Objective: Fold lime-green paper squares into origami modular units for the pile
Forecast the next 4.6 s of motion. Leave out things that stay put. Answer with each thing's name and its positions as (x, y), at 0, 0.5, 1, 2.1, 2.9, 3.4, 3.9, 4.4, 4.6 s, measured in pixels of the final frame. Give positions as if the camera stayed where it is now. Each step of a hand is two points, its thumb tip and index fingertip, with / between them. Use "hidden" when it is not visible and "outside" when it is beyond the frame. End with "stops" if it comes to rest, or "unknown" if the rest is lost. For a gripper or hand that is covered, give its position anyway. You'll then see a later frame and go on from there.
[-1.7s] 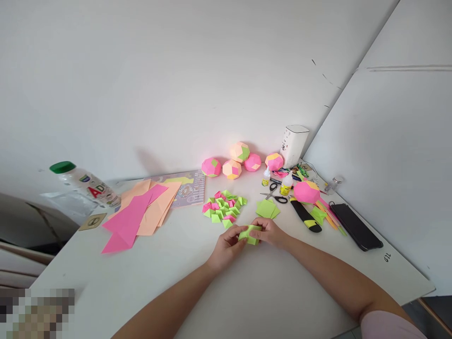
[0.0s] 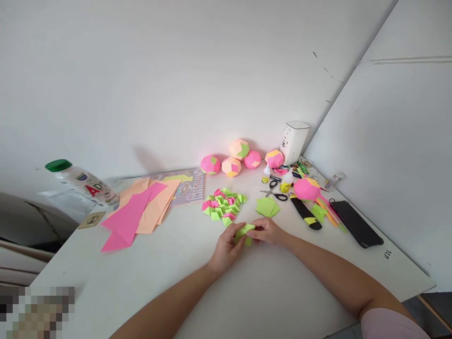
left hand: (244, 236)/(246, 224) (245, 235)/(247, 226) (245, 233)/(250, 230) (246, 234)/(249, 236) (244, 231)/(246, 235) (244, 231)/(242, 228) (244, 230)/(243, 232) (244, 230)/(242, 234) (244, 233)/(242, 236)
right hand: (248, 234)/(252, 238) (248, 231)/(252, 237) (249, 231)/(251, 224) (251, 227)/(251, 227) (253, 223)/(252, 226) (249, 229)/(246, 228) (248, 229)/(246, 231) stops

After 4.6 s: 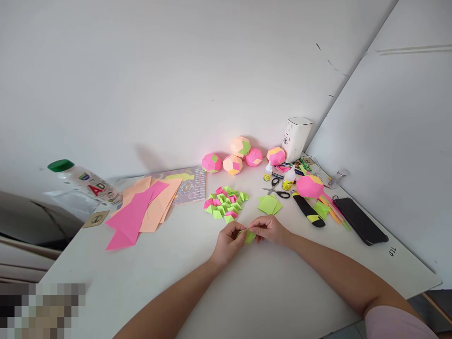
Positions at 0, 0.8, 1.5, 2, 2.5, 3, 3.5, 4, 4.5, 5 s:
left hand: (247, 231)/(245, 234) (248, 232)/(247, 236) (241, 225)/(238, 229) (245, 228)/(243, 233) (238, 221)/(242, 225) (246, 227)/(251, 225) (244, 226)/(243, 225) (245, 233)/(252, 223) (248, 231)/(250, 223) (248, 231)/(253, 226)
right hand: (251, 230)/(249, 231) (250, 232)/(249, 233) (256, 221)/(257, 222) (252, 229)/(253, 233) (254, 222)/(252, 224) (253, 225)/(249, 223) (252, 227)/(248, 220) (251, 231)/(258, 232) (252, 230)/(253, 229) (252, 228)/(250, 225)

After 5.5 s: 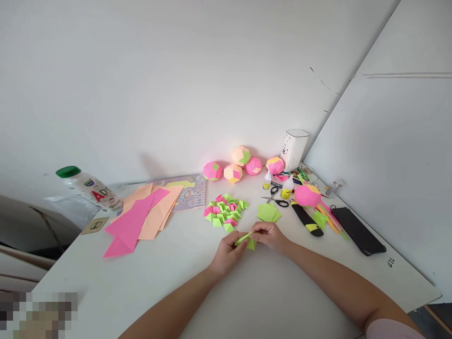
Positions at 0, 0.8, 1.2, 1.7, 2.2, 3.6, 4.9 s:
left hand: (247, 239)/(252, 235) (247, 239)/(251, 241) (246, 238)/(251, 239) (247, 238)/(249, 241) (248, 239)/(248, 234) (244, 235)/(242, 239) (245, 239)/(243, 243)

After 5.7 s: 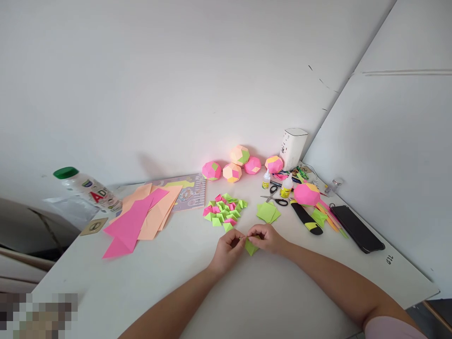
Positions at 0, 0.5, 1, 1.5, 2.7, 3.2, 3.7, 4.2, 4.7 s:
left hand: (246, 238)/(244, 243) (240, 233)/(238, 239) (238, 229)/(238, 234) (238, 228)/(235, 229) (245, 238)/(244, 229) (245, 237)/(243, 228) (247, 238)/(245, 231) stops
right hand: (250, 239)/(248, 241) (255, 229)/(257, 232) (251, 230)/(253, 232) (252, 231)/(252, 230) (250, 234)/(247, 231) stops

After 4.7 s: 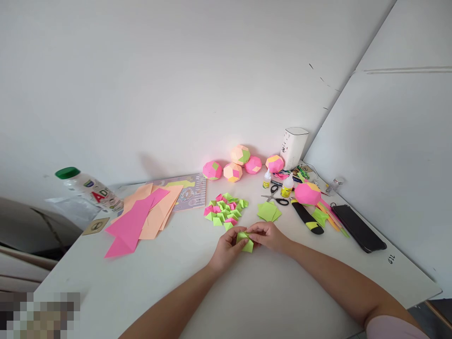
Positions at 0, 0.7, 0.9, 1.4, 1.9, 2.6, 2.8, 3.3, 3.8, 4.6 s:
left hand: (248, 239)/(246, 231) (248, 238)/(246, 234) (246, 237)/(245, 234) (247, 236)/(246, 237) (246, 237)/(249, 239) (246, 237)/(251, 239) (246, 237)/(251, 236) (246, 236)/(247, 239) (247, 237)/(238, 247) (246, 235)/(245, 241)
right hand: (250, 236)/(246, 233) (250, 239)/(245, 236) (250, 239)/(245, 235) (249, 239)/(244, 234) (249, 237)/(246, 235) (250, 237)/(248, 236) (250, 236)/(248, 236) (249, 236)/(249, 237) (250, 236)/(253, 238) (249, 242)/(253, 241)

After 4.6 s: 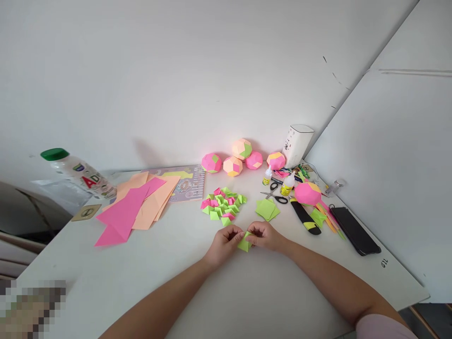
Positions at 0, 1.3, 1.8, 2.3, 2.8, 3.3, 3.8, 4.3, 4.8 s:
lime-green paper square: (244, 242) (245, 234) stops
left hand: (244, 232)/(242, 237) (244, 235)/(244, 227) (244, 236)/(244, 227) (244, 235)/(244, 228) (244, 235)/(244, 227) (244, 235)/(243, 228) (244, 234)/(243, 228) (244, 233)/(244, 228) (244, 235)/(249, 236)
right hand: (247, 239)/(250, 238) (249, 230)/(247, 227) (248, 232)/(246, 227) (248, 233)/(246, 227) (248, 233)/(245, 228) (248, 234)/(245, 231) (246, 238)/(244, 232) (246, 236)/(243, 232) (247, 235)/(247, 233)

